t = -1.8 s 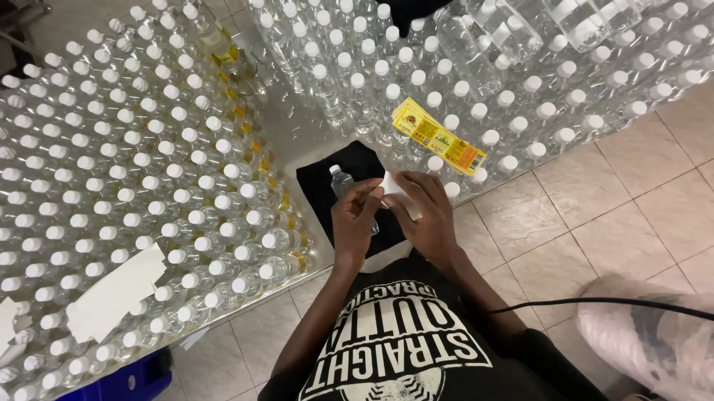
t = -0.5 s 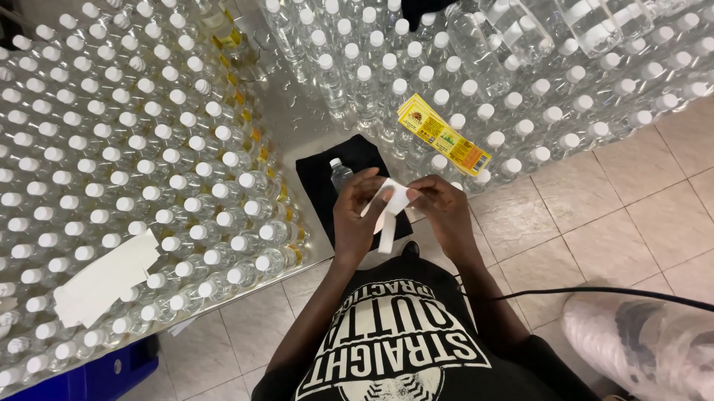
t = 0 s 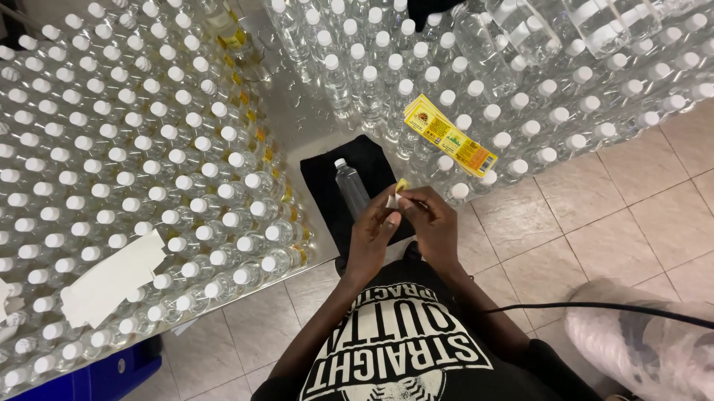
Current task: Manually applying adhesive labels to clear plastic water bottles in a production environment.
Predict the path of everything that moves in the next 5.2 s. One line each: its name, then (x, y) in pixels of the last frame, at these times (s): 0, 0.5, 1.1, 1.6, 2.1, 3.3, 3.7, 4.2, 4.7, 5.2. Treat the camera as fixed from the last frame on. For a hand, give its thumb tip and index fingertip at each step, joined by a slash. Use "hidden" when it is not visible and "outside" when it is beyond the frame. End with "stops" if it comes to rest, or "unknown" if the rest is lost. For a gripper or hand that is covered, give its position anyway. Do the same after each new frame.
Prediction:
yellow adhesive label: (396, 196) (380, 221) (371, 199) (398, 172) (380, 187) (351, 209) (355, 221) (374, 204) (365, 210) (364, 212)
white label backing paper: (393, 200) (373, 216) (313, 209) (116, 271) (113, 279) stops
left hand: (395, 215)/(395, 186) (360, 205)/(371, 197) (279, 211)/(292, 199) (72, 303)/(80, 298) (20, 337)/outside (338, 212)/(344, 201) (348, 218)/(344, 198) (375, 243)/(373, 238) (351, 211)/(347, 215) (354, 215)/(349, 222)
right hand: (401, 198)/(400, 191) (383, 214)/(378, 205) (405, 200)/(398, 193) (425, 179)/(422, 170) (411, 188)/(406, 180) (381, 247)/(372, 241) (378, 233)/(378, 210) (394, 199)/(395, 199) (382, 206)/(385, 209) (377, 211)/(383, 205)

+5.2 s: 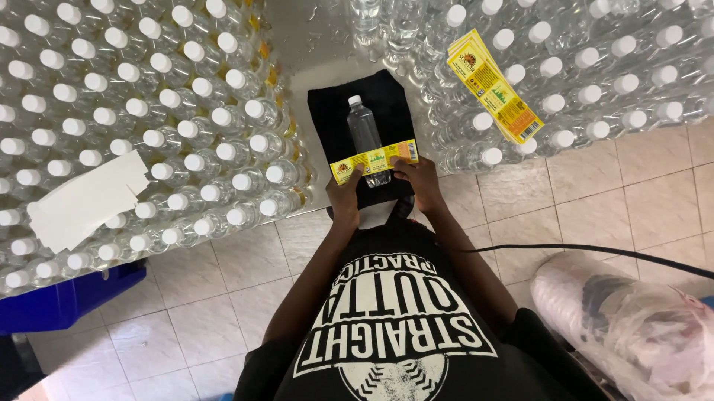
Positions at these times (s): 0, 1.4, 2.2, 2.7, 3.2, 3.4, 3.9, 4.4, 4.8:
clear plastic bottle with white cap: (367, 140) (367, 140) (366, 142) (381, 141) (372, 150) (381, 154) (390, 159) (420, 167) (530, 152)
yellow adhesive label: (375, 162) (372, 164) (371, 163) (399, 168) (417, 159) (419, 167) (418, 193) (435, 194) (474, 156)
left hand: (363, 163)/(356, 169) (361, 165)/(356, 171) (363, 165)/(355, 169) (357, 161)/(334, 136) (378, 122)/(343, 113) (386, 129)/(353, 116) (405, 142)/(370, 123) (445, 165)/(409, 120) (461, 184)/(458, 155)
right hand: (390, 162)/(395, 156) (387, 164)/(391, 159) (375, 163)/(387, 155) (395, 180)/(412, 132) (393, 191)/(409, 154) (397, 189)/(413, 147) (405, 180)/(405, 146) (426, 191)/(445, 144) (482, 162)/(518, 127)

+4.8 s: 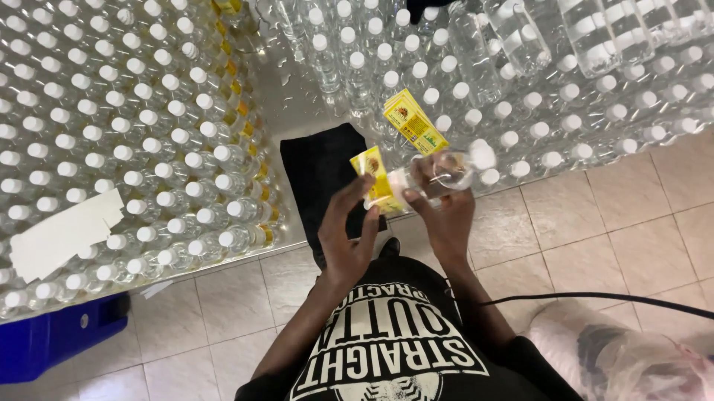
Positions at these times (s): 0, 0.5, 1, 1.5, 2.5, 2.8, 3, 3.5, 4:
clear plastic bottle with white cap: (426, 178) (435, 208) (355, 209) (290, 112) (239, 10) (230, 6) stops
clear plastic bottle with white cap: hidden hidden hidden hidden hidden hidden hidden (294, 81) (342, 184)
yellow adhesive label: (378, 182) (388, 195) (333, 176) (272, 129) (242, 27) stops
left hand: (377, 209)/(368, 182) (386, 219)/(388, 194) (324, 205)/(334, 178) (302, 195)/(280, 162) (337, 218)/(346, 207) (338, 221)/(347, 211) (344, 227)/(354, 216) (336, 223)/(330, 208) (330, 226)/(325, 205)
right hand: (401, 191)/(435, 163) (404, 228)/(436, 181) (351, 237)/(352, 200) (281, 136)/(303, 86) (234, 20)/outside (267, 4)/outside (295, 17)/outside (272, 78)/(298, 45) (318, 153)/(336, 139)

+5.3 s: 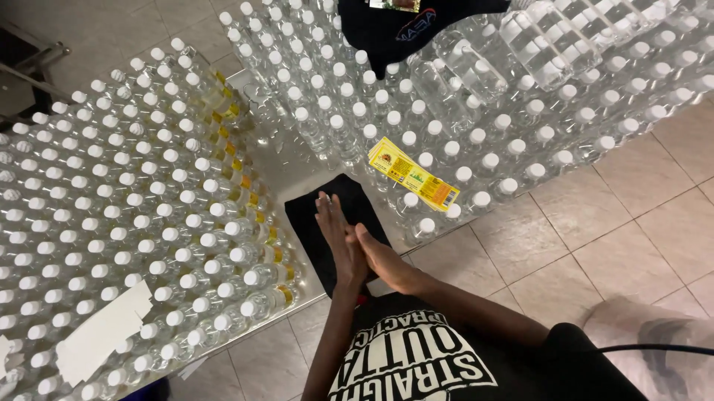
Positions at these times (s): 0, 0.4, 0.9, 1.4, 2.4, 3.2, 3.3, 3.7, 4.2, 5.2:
yellow adhesive label: (413, 175) (405, 172) (412, 172) (375, 206) (364, 230) (339, 229) (351, 236) (360, 225) (325, 245) (338, 222)
white label backing paper: hidden hidden hidden (386, 197) (378, 225) (354, 226) (365, 234) (371, 229) (345, 248) (111, 329)
left hand: (352, 219)/(326, 193) (375, 233)/(356, 215) (354, 238)/(345, 219) (331, 223)/(332, 201) (361, 219)/(359, 209) (338, 214)/(321, 191) (356, 221)/(339, 194) (332, 238)/(342, 225) (323, 240)/(345, 236) (41, 372)/(32, 371)
right hand: (353, 233)/(344, 216) (393, 179)/(398, 165) (403, 181)/(404, 174) (387, 203)/(392, 184) (364, 223)/(366, 214) (384, 215)/(382, 206) (375, 222)/(375, 209) (385, 219)/(385, 215) (339, 247)/(336, 239) (365, 218)/(362, 212)

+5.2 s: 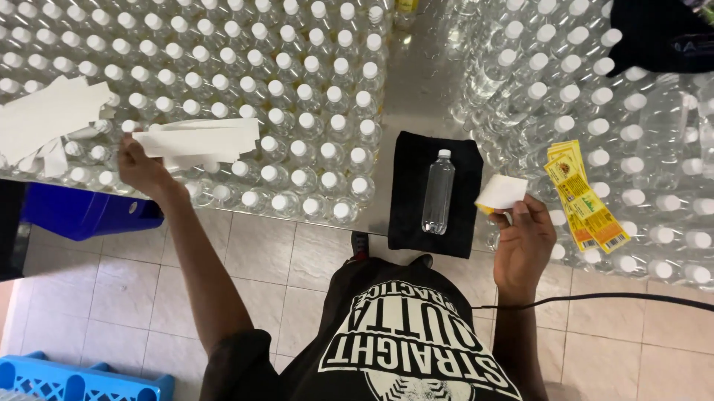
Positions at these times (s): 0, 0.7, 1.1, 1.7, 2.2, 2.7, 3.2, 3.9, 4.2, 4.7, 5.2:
yellow adhesive label: (501, 194) (434, 188) (456, 190) (450, 205) (453, 203) (452, 210) (438, 210) stops
left hand: (134, 141)/(124, 135) (401, 185)/(423, 178) (415, 194)/(437, 191) (387, 190)/(434, 189) (388, 195)/(432, 204) (434, 221)/(423, 202) (424, 212)/(425, 210) (431, 214)/(421, 216) stops
right hand: (521, 205)/(520, 198) (439, 243)/(428, 235) (468, 231)/(463, 217) (483, 223)/(460, 228) (466, 205)/(459, 212) (454, 210)/(454, 215) (450, 213)/(451, 216) (445, 213)/(449, 218) (445, 214)/(448, 217) (443, 216)/(445, 220) (437, 211)/(454, 211)

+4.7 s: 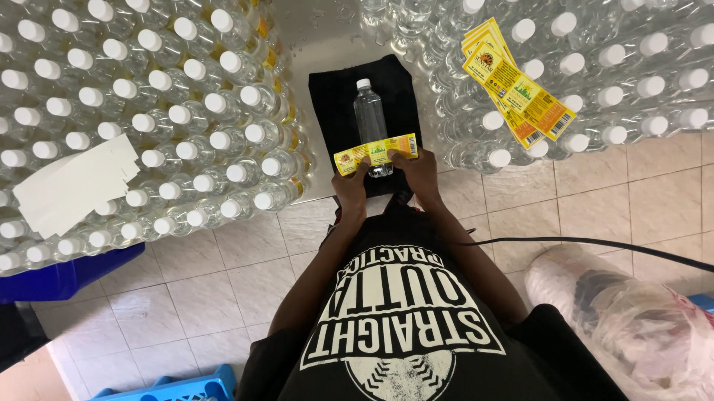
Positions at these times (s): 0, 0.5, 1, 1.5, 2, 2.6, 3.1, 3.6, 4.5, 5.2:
clear plastic bottle with white cap: (371, 126) (373, 125) (385, 125) (355, 142) (362, 157) (377, 161) (422, 167) (466, 155) (398, 222) outside
yellow adhesive label: (376, 154) (375, 150) (392, 154) (399, 152) (391, 186) (405, 188) (350, 160) (401, 136) (377, 167) outside
left hand: (373, 157)/(364, 161) (372, 154)/(363, 158) (332, 162)/(331, 144) (354, 109)/(322, 96) (380, 134)/(343, 117) (392, 144)/(359, 115) (460, 194)/(418, 100) (417, 185)/(407, 151) (356, 190)/(380, 148) (361, 201)/(363, 170)
right hand: (385, 154)/(390, 157) (375, 154)/(395, 143) (393, 165)/(416, 125) (409, 165)/(459, 117) (374, 186)/(400, 127) (406, 177)/(397, 152) (425, 167)/(434, 135) (418, 164)/(465, 130) (386, 227)/(401, 194) outside

